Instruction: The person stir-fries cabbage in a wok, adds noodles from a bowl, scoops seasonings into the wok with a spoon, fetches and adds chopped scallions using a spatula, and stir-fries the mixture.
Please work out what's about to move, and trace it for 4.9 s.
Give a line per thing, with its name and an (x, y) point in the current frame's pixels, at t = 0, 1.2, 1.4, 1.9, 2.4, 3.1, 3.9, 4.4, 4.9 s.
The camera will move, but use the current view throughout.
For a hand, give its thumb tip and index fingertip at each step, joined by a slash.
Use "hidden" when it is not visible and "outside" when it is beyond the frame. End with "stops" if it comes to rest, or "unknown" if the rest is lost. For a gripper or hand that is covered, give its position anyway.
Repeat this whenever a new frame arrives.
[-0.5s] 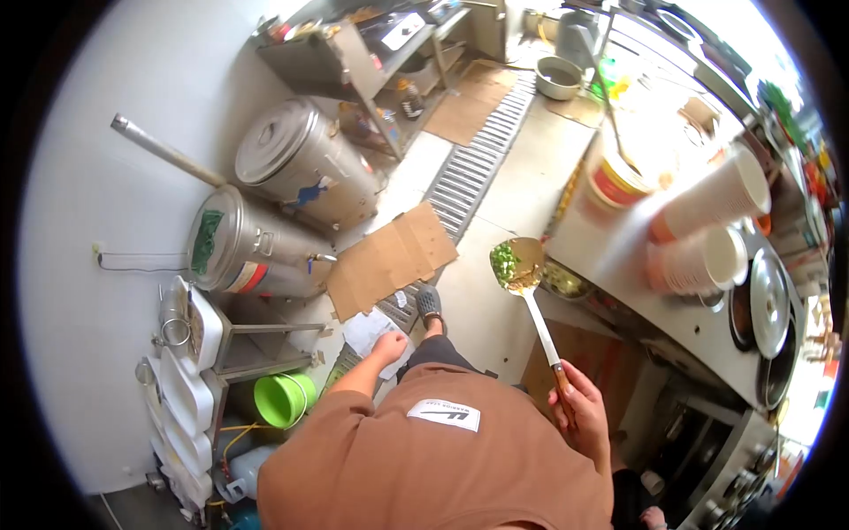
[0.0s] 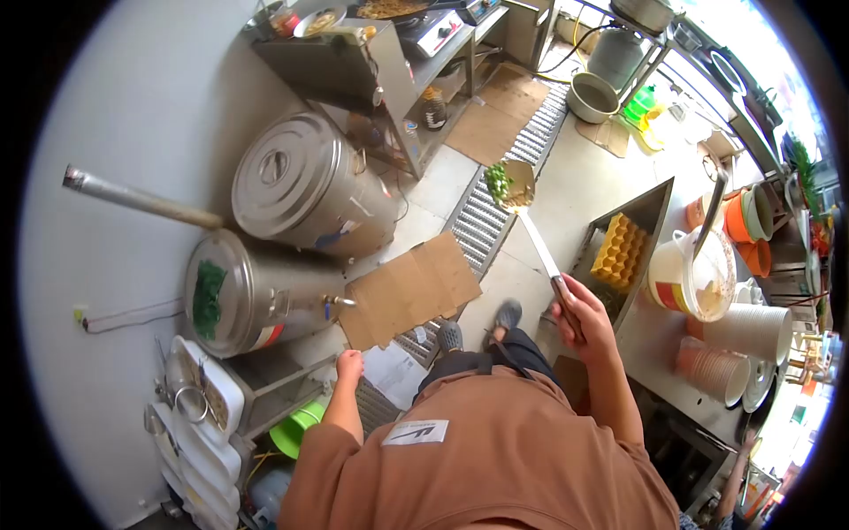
metal spatula with wooden handle: (533, 236) (540, 41) (534, 21) (530, 1) outside outside outside outside outside
chopped green scallions: (497, 182) (512, 23) (505, 3) outside outside outside outside hidden hidden
left hand: (363, 355)/(365, 358) (416, 221)/(418, 228) (411, 161)/(415, 166) (465, 191)/(464, 200) (459, 137)/(459, 145) (469, 158)/(474, 168) (457, 25)/(459, 32) (458, 2)/(456, 15) (458, 2)/(458, 9)
right hand: (572, 296)/(560, 277) (565, 55)/(560, 56) (564, 34)/(558, 35) (562, 9)/(552, 10) (571, 5)/(562, 6) outside outside outside outside

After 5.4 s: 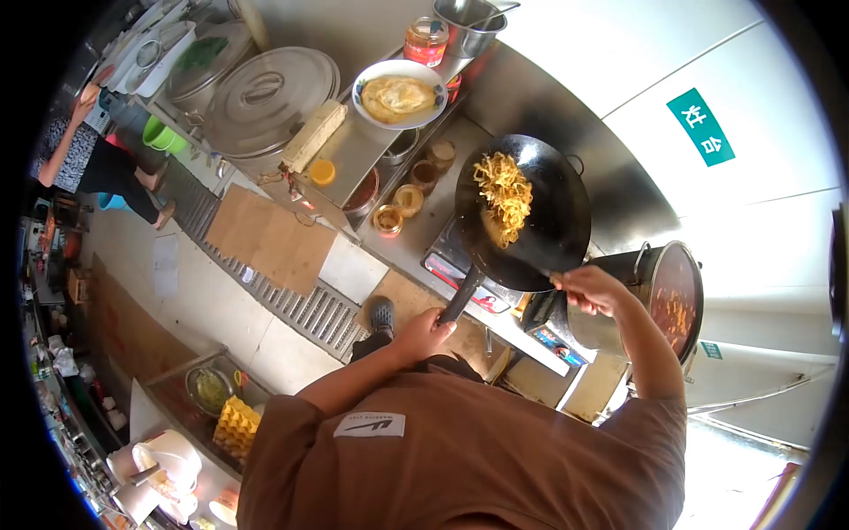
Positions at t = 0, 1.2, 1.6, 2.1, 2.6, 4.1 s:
metal spatula with wooden handle: (529, 262) (566, 205) (553, 224) (542, 256) (568, 275) (553, 248)
stir-fried noodles with cabbage: (504, 193) (506, 193) (497, 201) (515, 200) (507, 194) (507, 219)
left hand: (453, 326)/(448, 318) (448, 327)/(445, 320) (449, 326)/(445, 319) (448, 327)/(445, 319) (449, 326)/(445, 316) (470, 292)/(461, 301)
right hand: (562, 271)/(562, 286) (598, 231)/(603, 229) (582, 245)/(589, 249) (570, 268)/(571, 282) (580, 272)/(591, 280) (557, 299)/(559, 287)

